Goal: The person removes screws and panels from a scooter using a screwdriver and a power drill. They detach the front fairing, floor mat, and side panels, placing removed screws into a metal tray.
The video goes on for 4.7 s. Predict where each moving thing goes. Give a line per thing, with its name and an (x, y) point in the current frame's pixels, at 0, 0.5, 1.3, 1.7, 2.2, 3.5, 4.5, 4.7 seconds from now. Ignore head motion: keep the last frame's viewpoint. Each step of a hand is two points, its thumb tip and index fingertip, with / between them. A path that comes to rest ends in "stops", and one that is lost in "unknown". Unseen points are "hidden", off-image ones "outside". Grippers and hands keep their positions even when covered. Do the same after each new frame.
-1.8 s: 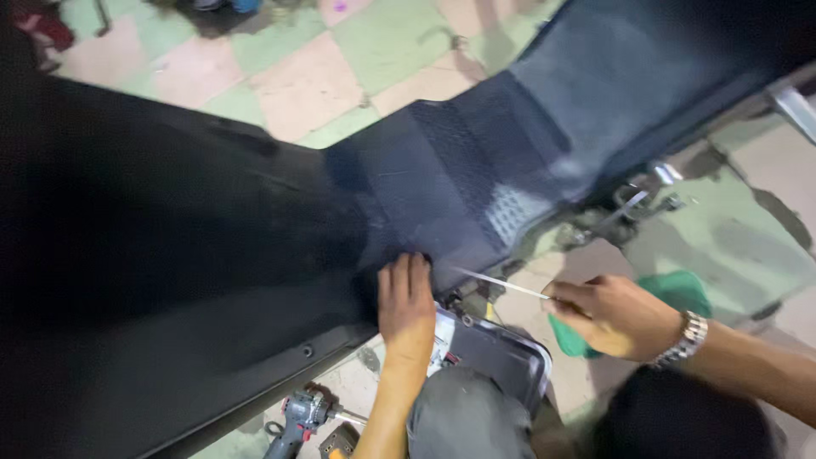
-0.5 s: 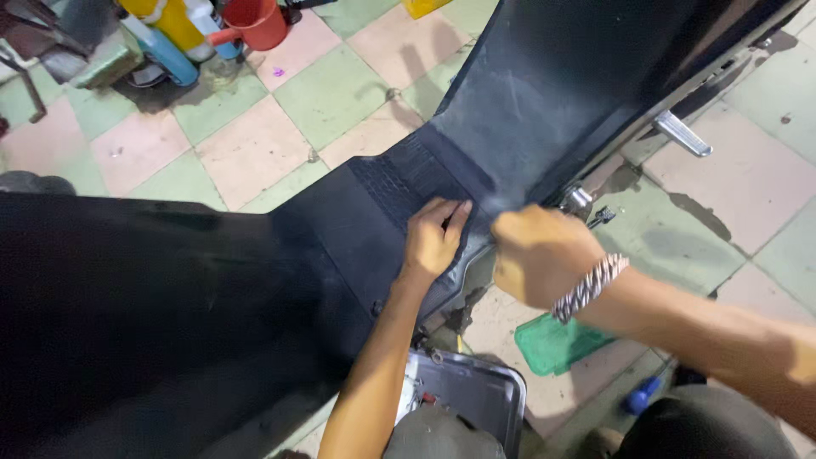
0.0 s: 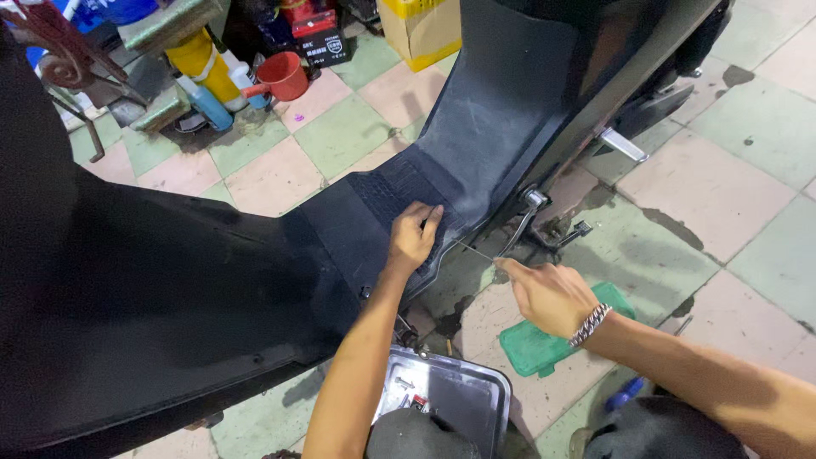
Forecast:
yellow-handled screwdriver: (491, 259) (513, 257) (548, 255) (459, 184) (423, 168) (441, 212) hidden hidden
left hand: (440, 208)/(437, 212) (445, 218)/(446, 212) (402, 200)/(409, 204) (366, 174)/(370, 190) (383, 194)/(390, 180) (343, 185)/(359, 193) (353, 253)/(359, 271) (344, 253)/(348, 265)
right hand: (519, 282)/(503, 259) (499, 256)/(492, 244) (557, 270)/(554, 255) (464, 191)/(460, 183) (435, 167)/(436, 166) (447, 220)/(443, 211) (316, 191)/(320, 183) (311, 194)/(313, 183)

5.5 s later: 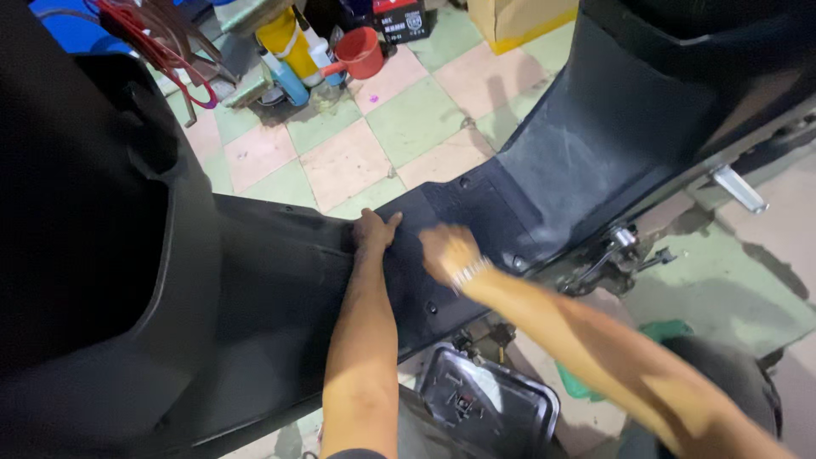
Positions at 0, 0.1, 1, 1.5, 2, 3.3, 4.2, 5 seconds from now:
yellow-handled screwdriver: hidden hidden (505, 310) (549, 430) (550, 381) (526, 353) stops
black and red cordless drill: hidden hidden hidden outside outside (318, 446) (517, 431) (561, 198)
left hand: (401, 213)/(369, 215) (401, 214)/(368, 214) (436, 224)/(425, 225) (493, 393)/(478, 383) (378, 436)/(351, 448) (356, 400)/(334, 430) outside/(452, 421) (499, 263)/(507, 252)
right hand: (427, 251)/(418, 238) (404, 233)/(401, 224) (527, 323)/(529, 312) (550, 441)/(553, 430) (554, 401)/(561, 397) (570, 361)/(558, 345) outside/(490, 403) (571, 236)/(605, 223)

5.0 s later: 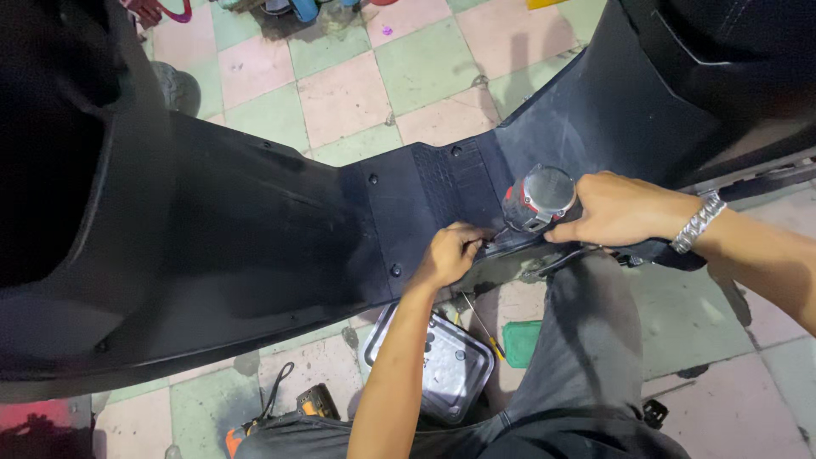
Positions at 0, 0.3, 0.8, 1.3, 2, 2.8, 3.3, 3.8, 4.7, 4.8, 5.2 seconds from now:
black and red cordless drill: (548, 204) (545, 204) (503, 210) (512, 199) (509, 199) (436, 213) (418, 217) (384, 231) (365, 218) (373, 218) (467, 215)
left hand: (477, 244)/(487, 234) (473, 249)/(479, 241) (477, 210)/(479, 188) (506, 192)/(518, 177) (452, 198)/(452, 186) (397, 289)/(395, 286) (399, 283)/(399, 284) (356, 266)/(358, 261) (354, 203)/(356, 199) (345, 213)/(349, 205) (387, 241)/(398, 259)
right hand: (551, 238)/(588, 231) (545, 240)/(593, 240) (542, 236)/(537, 207) (528, 244)/(523, 244) (531, 242)/(527, 231) (456, 258)/(455, 245) (449, 255)/(454, 243) (430, 235)/(428, 228) (416, 245)/(419, 236) (420, 246)/(426, 236) (481, 256)/(477, 243)

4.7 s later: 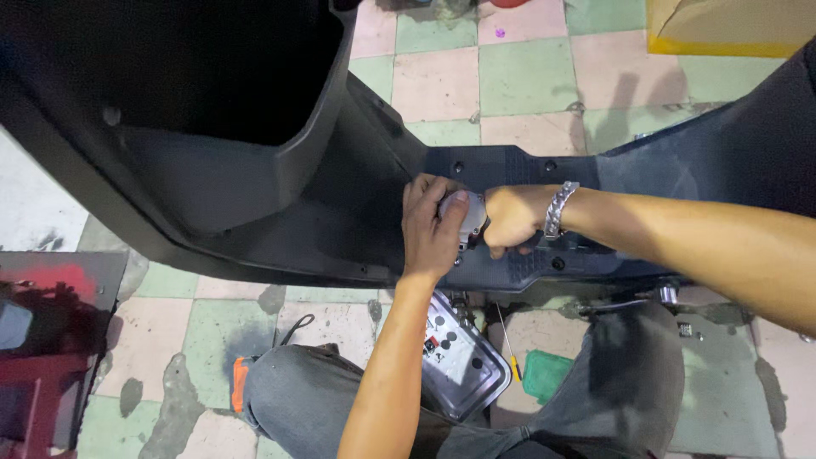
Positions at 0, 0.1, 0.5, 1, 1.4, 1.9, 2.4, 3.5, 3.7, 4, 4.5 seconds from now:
black and red cordless drill: (469, 217) (472, 219) (572, 246) (551, 166) (528, 159) (530, 155) (523, 148) (454, 123) (454, 125) (455, 124) (582, 147)
left hand: (455, 198)/(454, 194) (436, 204)/(437, 197) (448, 241)/(449, 262) (454, 246)/(448, 258) (453, 246)/(449, 259) (454, 246)/(451, 260) (455, 243)/(453, 259) (454, 82)/(443, 92) (454, 82)/(443, 93) (427, 83)/(425, 95) (475, 179)/(474, 199)
right hand: (493, 257)/(497, 249) (497, 259)/(503, 251) (559, 289)/(556, 274) (536, 206)/(539, 192) (517, 196)/(521, 187) (518, 193)/(520, 185) (519, 187)/(523, 180) (472, 158)/(476, 153) (472, 158)/(475, 149) (478, 160)/(487, 151) (574, 190)/(574, 177)

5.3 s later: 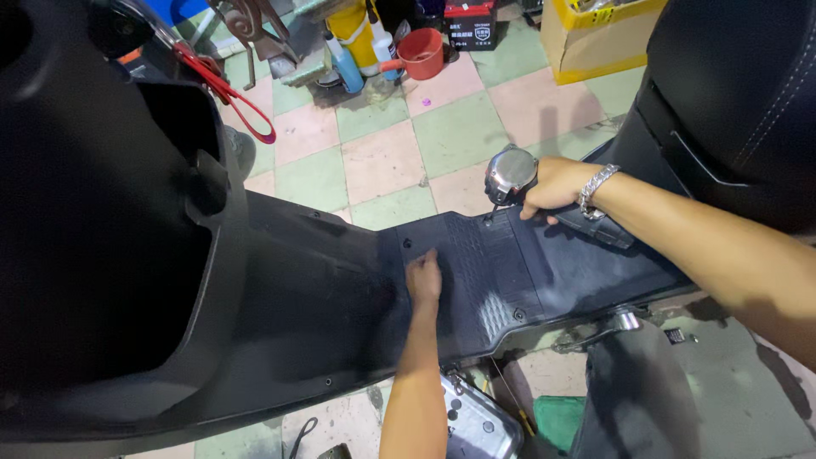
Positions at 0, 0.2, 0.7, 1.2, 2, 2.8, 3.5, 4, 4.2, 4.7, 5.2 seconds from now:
yellow-handled screwdriver: (514, 402) (514, 402) (514, 402) (514, 402) (514, 402) (514, 402) (514, 402) (514, 402) (512, 402) (571, 419) (567, 397)
black and red cordless drill: (519, 179) (515, 179) (515, 179) (494, 206) (493, 180) (597, 282) (562, 444) (561, 419) (570, 416) (643, 448) outside
left hand: (432, 251)/(433, 261) (433, 250)/(433, 258) (433, 251)/(434, 259) (431, 231)/(435, 246) (482, 144)/(463, 170) (462, 250)/(459, 275) (466, 440)/(462, 445) outside/(516, 432) (566, 449)/(531, 404) (580, 442)/(580, 420) (521, 438)/(516, 424)
right hand: (524, 217)/(532, 208) (522, 217)/(531, 212) (523, 217)/(532, 215) (534, 223)/(512, 206) (498, 216)/(505, 216) (557, 294)/(560, 285) (605, 458)/(557, 404) (600, 439)/(593, 389) (602, 437)/(604, 390) outside/(672, 408) (572, 407)/(578, 406)

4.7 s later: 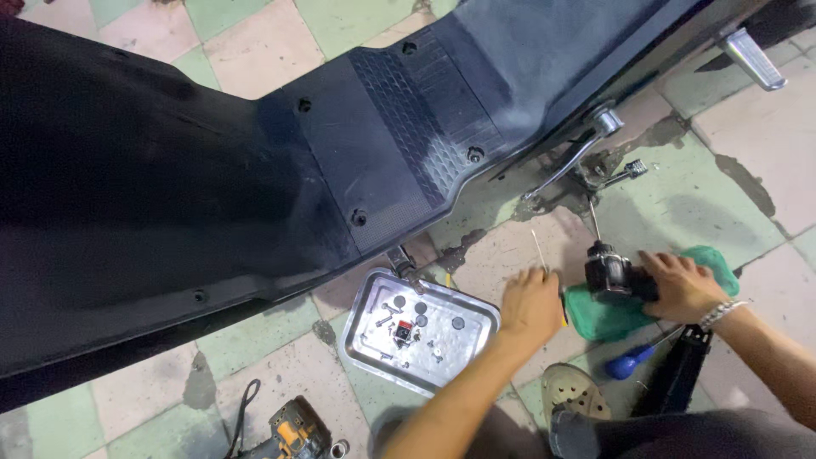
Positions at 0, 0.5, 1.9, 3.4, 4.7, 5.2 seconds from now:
yellow-handled screwdriver: (546, 270) (529, 261) (532, 195) (583, 352) (472, 283) (494, 264)
black and red cordless drill: (625, 277) (657, 288) stops
black scooter floor panel: (386, 134) (386, 134) (386, 134) (386, 134) (392, 171) (397, 177)
left hand: (553, 303)/(548, 281) (494, 312)/(485, 301) (492, 189)/(478, 161) (433, 244)/(409, 226) (425, 93)/(411, 106) (427, 109)/(411, 117)
right hand: (641, 304)/(631, 245) (536, 276)/(541, 275) (528, 213)/(530, 217) (533, 385)/(499, 422) (477, 277)/(473, 261) (495, 257)/(493, 243)

